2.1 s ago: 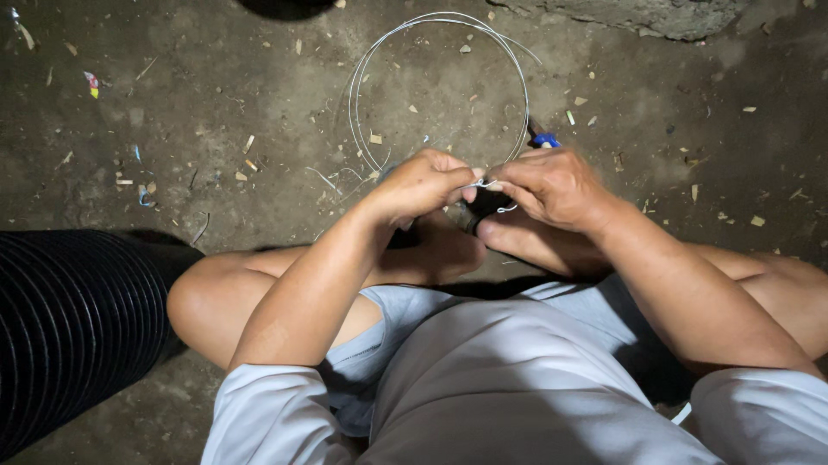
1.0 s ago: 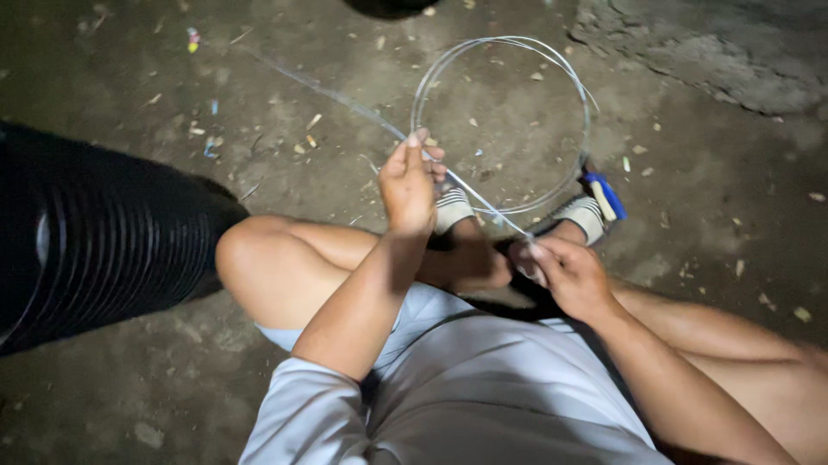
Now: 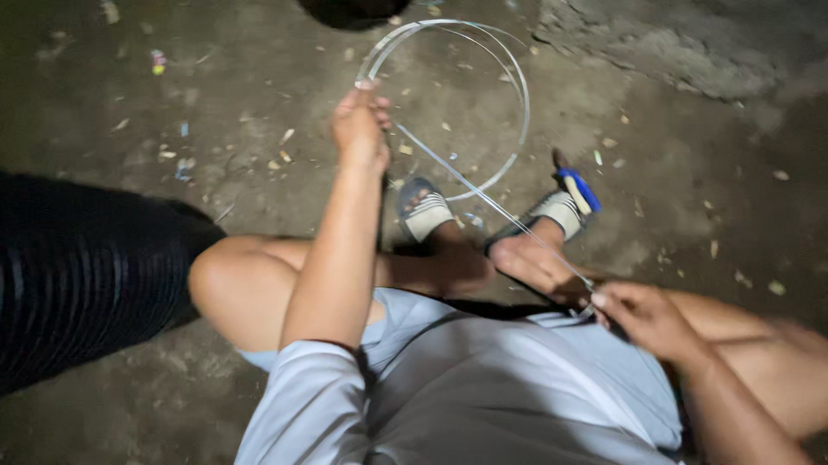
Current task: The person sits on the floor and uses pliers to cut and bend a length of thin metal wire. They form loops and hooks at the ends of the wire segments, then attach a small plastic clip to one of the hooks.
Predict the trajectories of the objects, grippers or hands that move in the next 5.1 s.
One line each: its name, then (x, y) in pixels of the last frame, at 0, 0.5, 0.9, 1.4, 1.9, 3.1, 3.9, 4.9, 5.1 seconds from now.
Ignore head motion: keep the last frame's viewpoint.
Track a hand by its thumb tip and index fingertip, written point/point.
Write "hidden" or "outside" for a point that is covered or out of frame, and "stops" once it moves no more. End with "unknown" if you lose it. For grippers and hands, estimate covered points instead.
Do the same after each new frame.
thin metal wire strands with hook: (472, 190) (419, 155) (433, 195) (438, 215) (439, 217) (446, 216) (445, 158) (565, 158) (488, 117)
blue and cream handled pliers: (574, 185) (584, 175) (584, 146) (488, 95) (478, 101) (479, 93) (507, 238) (665, 93) (643, 109)
left hand: (366, 83)/(376, 82) (380, 66)/(397, 67) (410, 110)/(428, 110) (433, 134)/(454, 136) (436, 141)/(457, 142) (439, 138)/(462, 141) (409, 92)/(430, 79) (491, 229)/(495, 215) (467, 218)/(480, 225)
right hand: (599, 299)/(590, 302) (574, 193)/(600, 181) (578, 167)/(586, 169) (514, 129)/(536, 136) (516, 133)/(535, 135) (505, 121)/(520, 121) (503, 271)/(512, 261) (638, 97)/(638, 81) (627, 139)/(629, 115)

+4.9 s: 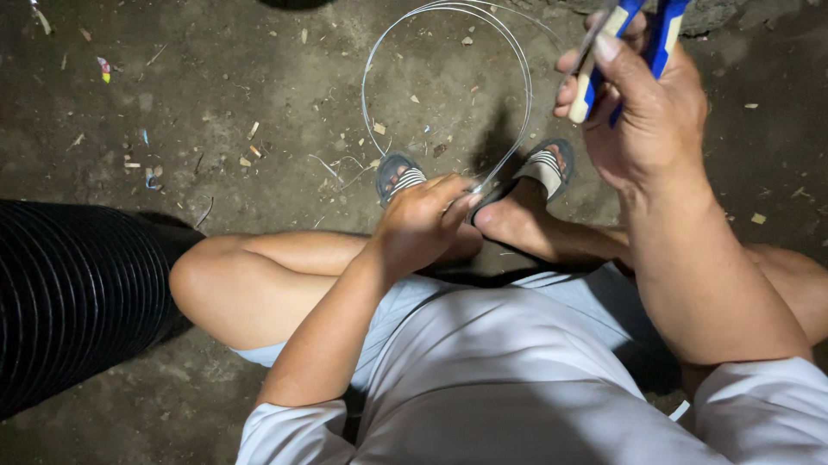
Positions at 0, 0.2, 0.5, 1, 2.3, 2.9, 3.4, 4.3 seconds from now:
thin metal wire strands with hook: (537, 119) (451, 84) (437, 99) (443, 99) (452, 123) (453, 113) (522, 113) (542, 102)
blue and cream handled pliers: (634, 32) (620, 53) (531, 202) (494, 220) (509, 211) (508, 208) (505, 211) (517, 200)
left hand: (470, 203)/(472, 188) (444, 196)/(458, 200) (418, 185)/(440, 190) (417, 188)/(439, 193) (426, 187)/(440, 197) (438, 191)/(424, 194) (431, 185)/(447, 211) (429, 176)/(445, 189)
right hand: (605, 42)/(604, 25) (599, 90)/(598, 63) (518, 219)/(527, 230) (491, 241)/(477, 222) (510, 225)/(515, 219) (519, 225)/(514, 197) (517, 225)/(508, 197) (526, 218)/(531, 202)

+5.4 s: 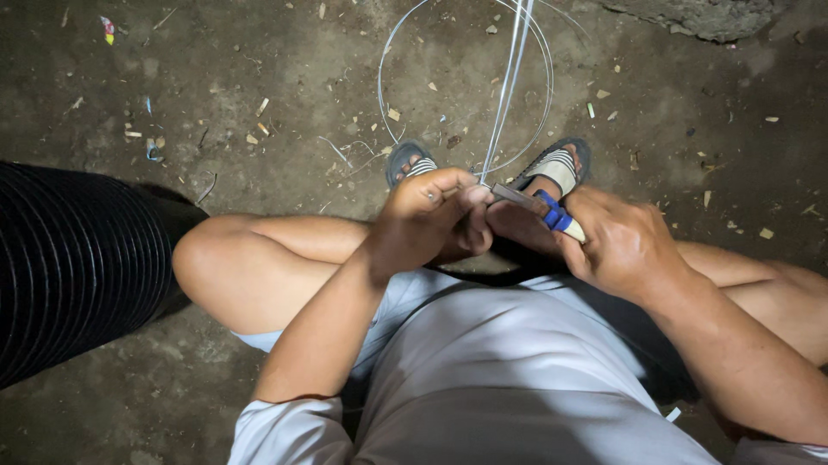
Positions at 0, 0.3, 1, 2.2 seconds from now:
thin metal wire strands with hook: (508, 84) (516, 91) (512, 133) (560, 102)
left hand: (481, 191)/(484, 213) (488, 197)/(491, 199) (480, 195)/(492, 210) (468, 180)/(490, 221)

